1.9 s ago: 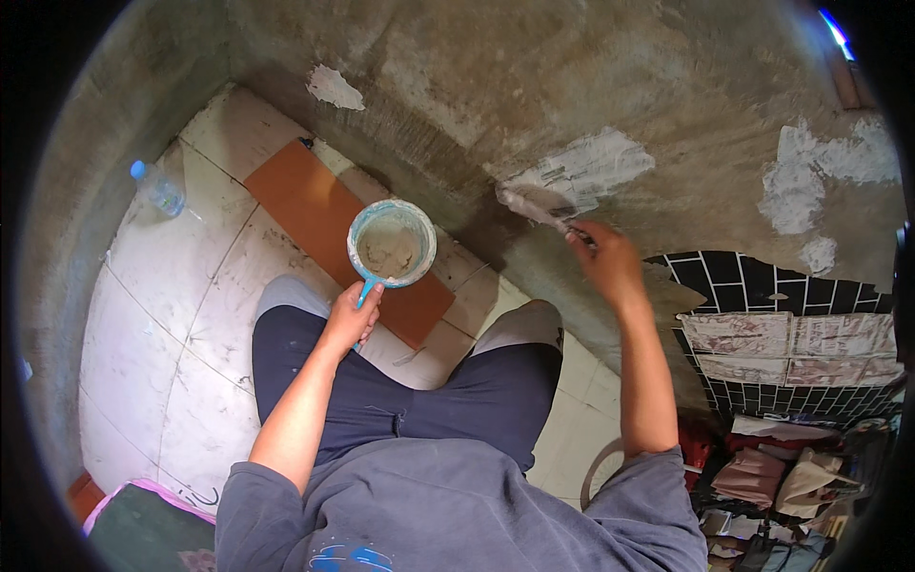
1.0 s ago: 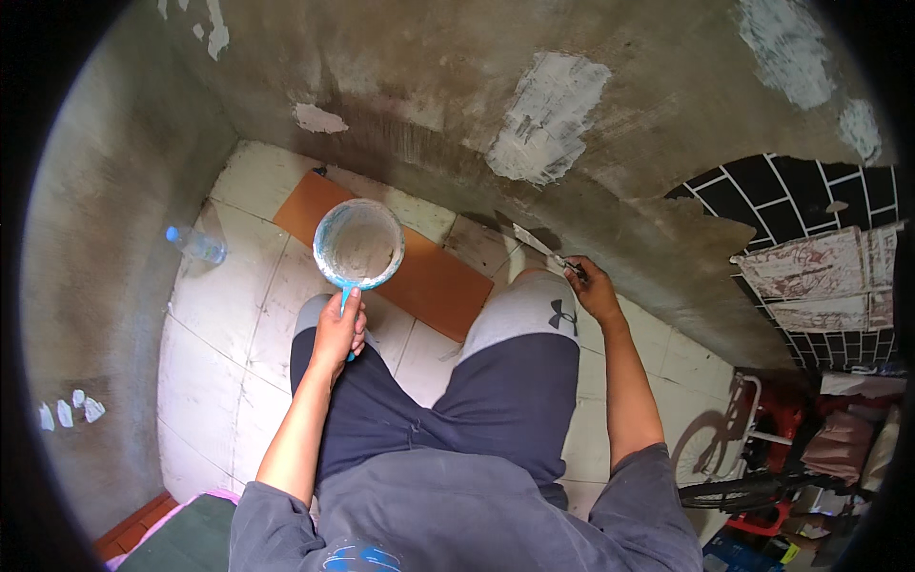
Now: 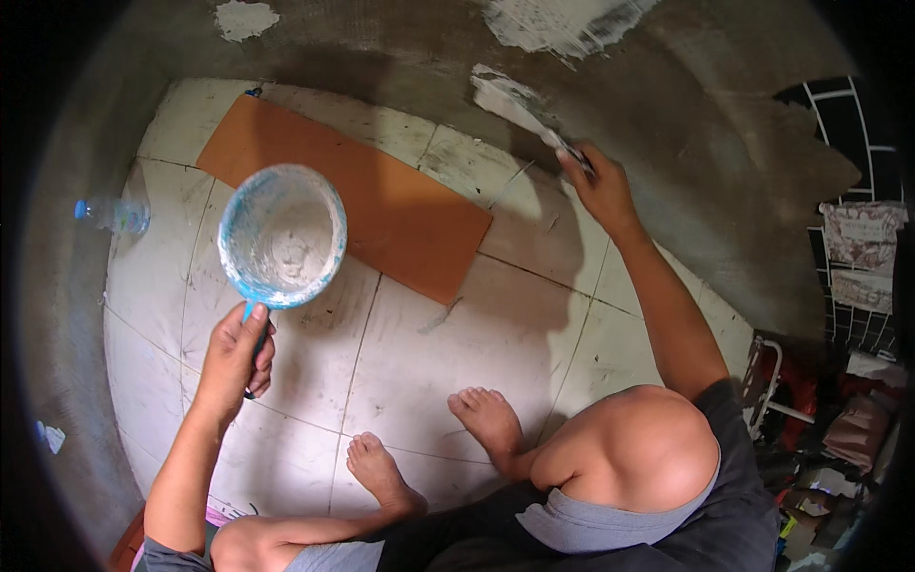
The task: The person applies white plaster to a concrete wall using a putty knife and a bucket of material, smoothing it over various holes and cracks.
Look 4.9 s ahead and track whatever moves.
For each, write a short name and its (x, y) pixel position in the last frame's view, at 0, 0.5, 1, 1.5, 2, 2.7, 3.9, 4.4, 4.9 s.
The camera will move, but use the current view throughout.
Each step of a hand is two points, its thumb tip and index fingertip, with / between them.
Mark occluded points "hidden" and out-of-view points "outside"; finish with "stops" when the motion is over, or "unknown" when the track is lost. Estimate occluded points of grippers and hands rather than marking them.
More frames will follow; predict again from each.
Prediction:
blue plastic dipper of plaster: (283, 237) (295, 294) (323, 302) (315, 296) (323, 279) (333, 280) (338, 282) (343, 278) (349, 274)
putty knife with black handle: (540, 129) (544, 140) (564, 115) (577, 131) (575, 141) (618, 184) (565, 144) (579, 168) (579, 172)
left hand: (260, 302)/(266, 332) (282, 353)/(290, 377) (304, 359)/(309, 382) (296, 353)/(298, 375) (303, 339)/(304, 364) (311, 340)/(312, 365) (317, 341)/(318, 366) unknown
right hand: (567, 156)/(575, 153) (580, 177)/(584, 171) (587, 152)/(602, 151) (596, 165)/(609, 161) (594, 172)/(607, 169) (624, 213)/(636, 209) (582, 177)/(593, 173) (593, 195)/(604, 197) (590, 202)/(601, 200)

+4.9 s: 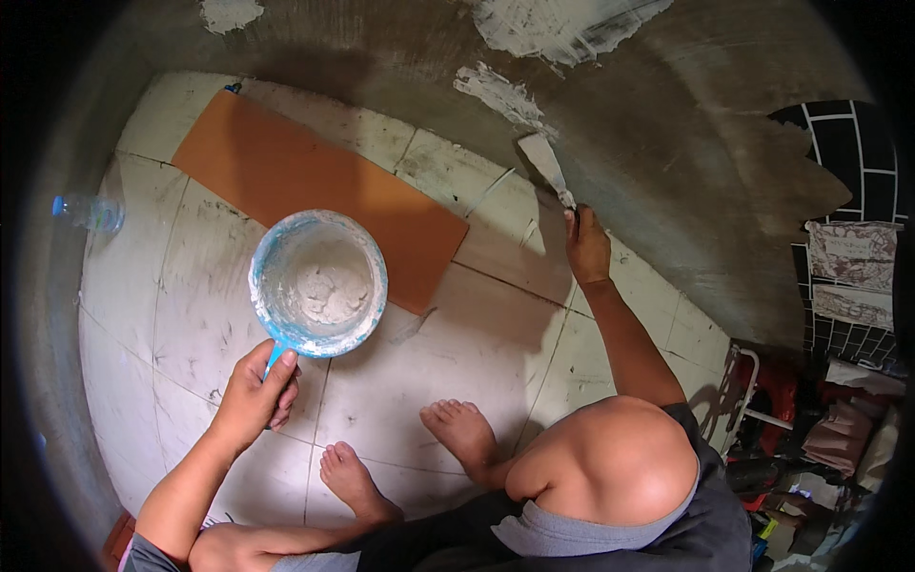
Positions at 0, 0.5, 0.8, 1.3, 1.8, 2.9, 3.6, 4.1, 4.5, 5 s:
blue plastic dipper of plaster: (317, 285) (321, 283) (339, 291) (343, 297) (347, 296) (325, 300) stops
putty knife with black handle: (553, 177) (402, 273) (362, 290) (347, 314) (372, 304) (563, 142) (570, 160) (580, 177) (575, 158) (550, 138)
left hand: (292, 349)/(292, 374) (302, 352)/(301, 362) (315, 361)/(312, 363) (316, 367)/(312, 369) (319, 363)/(316, 364) (300, 360)/(297, 374) stops
right hand: (565, 208)/(576, 206) (472, 285)/(456, 251) (395, 307)/(394, 288) (383, 337)/(375, 312) (420, 311)/(410, 294) (585, 162)/(582, 177) (585, 186)/(580, 191) (595, 196)/(593, 202) (591, 181)/(588, 187) (567, 161)/(565, 166)

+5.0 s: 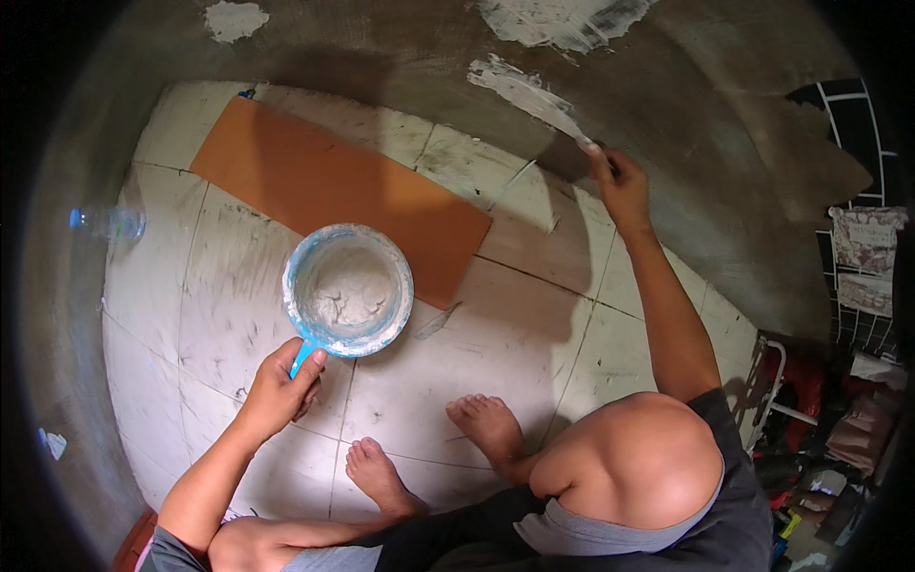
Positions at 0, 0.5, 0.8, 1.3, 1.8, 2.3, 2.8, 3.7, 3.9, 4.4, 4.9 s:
blue plastic dipper of plaster: (347, 292) (345, 291) (344, 289) (346, 287) (348, 297) (355, 293) (357, 291) (392, 298) (395, 301) (399, 304) (366, 298)
putty knife with black handle: (572, 129) (572, 129) (585, 157) (611, 174) (589, 148) (527, 116) (568, 147) (407, 308) (406, 307) (434, 313) (576, 254)
left hand: (323, 351)/(318, 369) (321, 352)/(319, 368) (320, 350)/(319, 367) (322, 347)/(319, 366) (321, 354)/(319, 372) (329, 352)/(324, 373) (331, 351)/(326, 368) (361, 361)/(345, 365) (365, 364)/(352, 366) (362, 359)/(351, 364) (338, 352)/(333, 366)
right hand: (590, 151)/(589, 157) (586, 149)/(584, 151) (593, 178)/(589, 177) (625, 199)/(621, 202) (601, 166)/(600, 168) (539, 135)/(546, 137) (598, 177)/(597, 180) (429, 315)/(440, 318) (426, 315)/(424, 305) (465, 318)/(457, 310) (600, 275)/(588, 263)

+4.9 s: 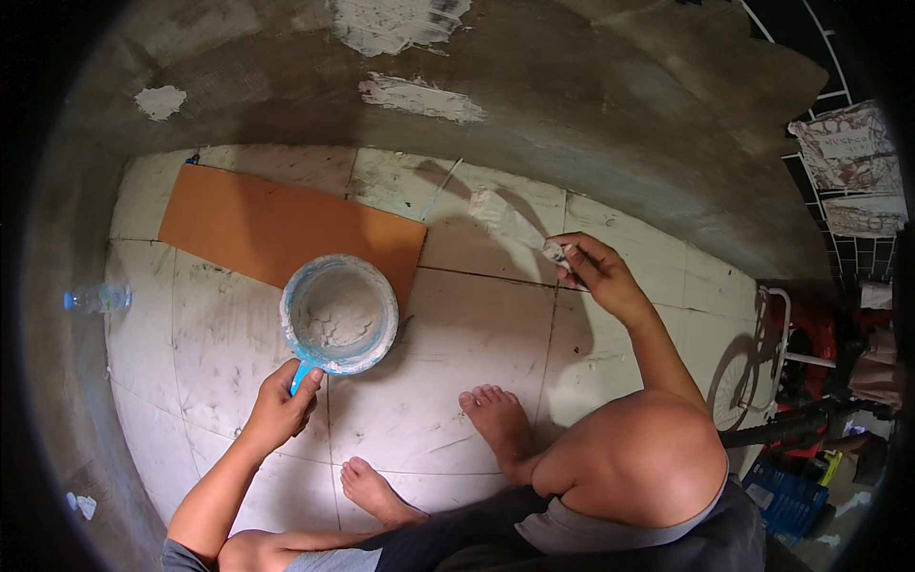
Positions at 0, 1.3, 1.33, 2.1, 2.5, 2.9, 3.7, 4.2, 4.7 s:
putty knife with black handle: (533, 237) (613, 143) (619, 145) (611, 148) (636, 142) (650, 129) (583, 133) (578, 124) (583, 147)
right hand: (561, 252)/(548, 244) (638, 163)/(641, 177) (646, 164)/(648, 179) (648, 153)/(662, 166) (656, 148)/(674, 154) (675, 143)/(690, 148) (616, 145)/(636, 150) (612, 133)/(632, 142) (613, 157)/(628, 158)

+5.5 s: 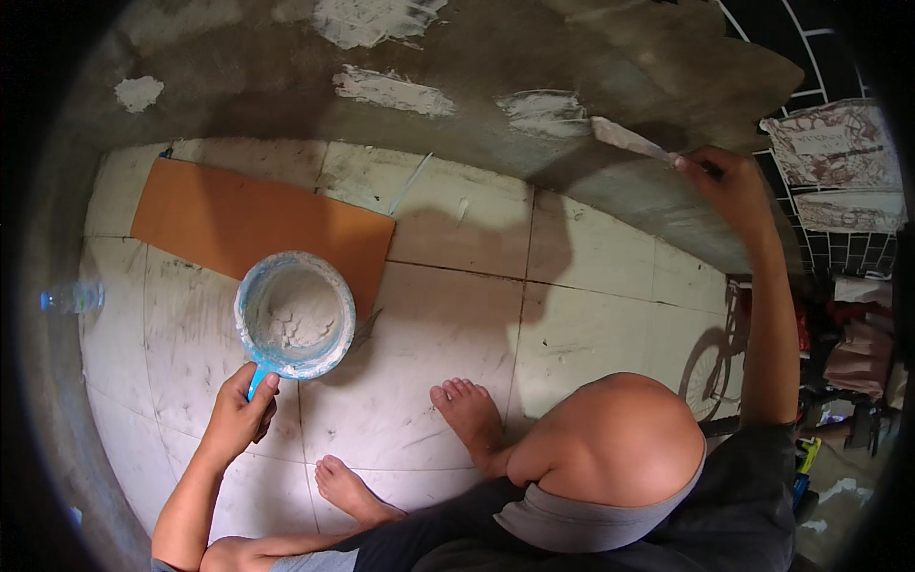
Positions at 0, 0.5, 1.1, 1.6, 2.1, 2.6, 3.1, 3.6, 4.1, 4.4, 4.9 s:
putty knife with black handle: (649, 149) (695, 149) (574, 198) (567, 148) (570, 142) (582, 152) (596, 138) (568, 134) (535, 149) (484, 120) (471, 125)
right hand: (673, 164)/(684, 165) (721, 171)/(727, 176) (593, 211)/(600, 210) (593, 158)/(602, 161) (596, 153)/(608, 156) (610, 162)/(622, 161) (624, 149)/(635, 148) (601, 147)/(614, 145) (568, 162)/(579, 157) (507, 126)/(523, 126) (510, 127)/(522, 120)

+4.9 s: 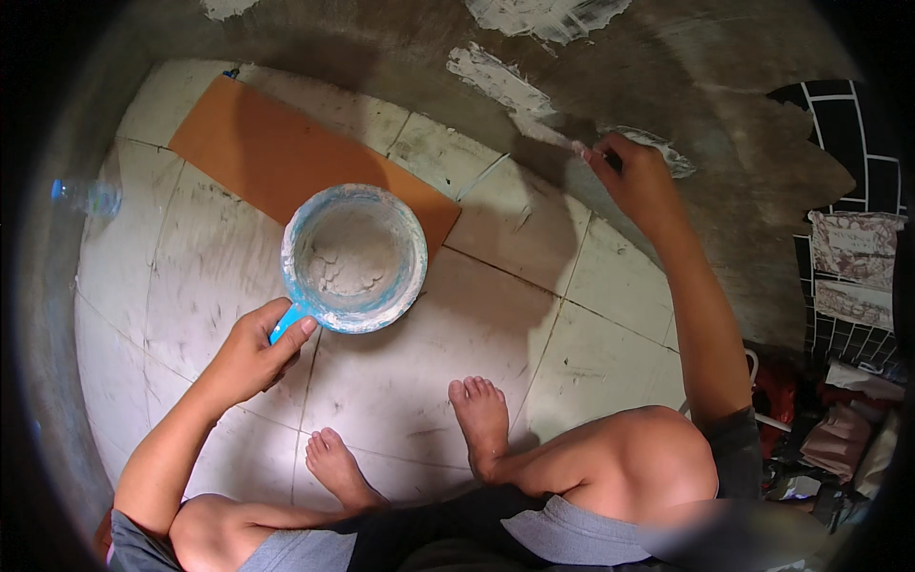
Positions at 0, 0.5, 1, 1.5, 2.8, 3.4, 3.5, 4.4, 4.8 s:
blue plastic dipper of plaster: (353, 260) (300, 307) (299, 329) (317, 318) (331, 318) (310, 315) stops
putty knife with black handle: (562, 142) (572, 122) (570, 140) (533, 202) (420, 301) (583, 160) (586, 146) (605, 150) (600, 138)
left hand: (310, 325)/(306, 338) (278, 366)/(279, 378) (285, 385)/(296, 388) (296, 382)/(298, 378) (314, 380)/(314, 376) (293, 378)/(297, 388) stops
right hand: (598, 153)/(607, 151) (607, 134)/(618, 132) (601, 151)/(612, 149) (589, 213)/(589, 205) (475, 286)/(467, 295) (601, 175)/(607, 188) (605, 159)/(613, 171) (627, 166)/(634, 167) (620, 159)/(626, 164)

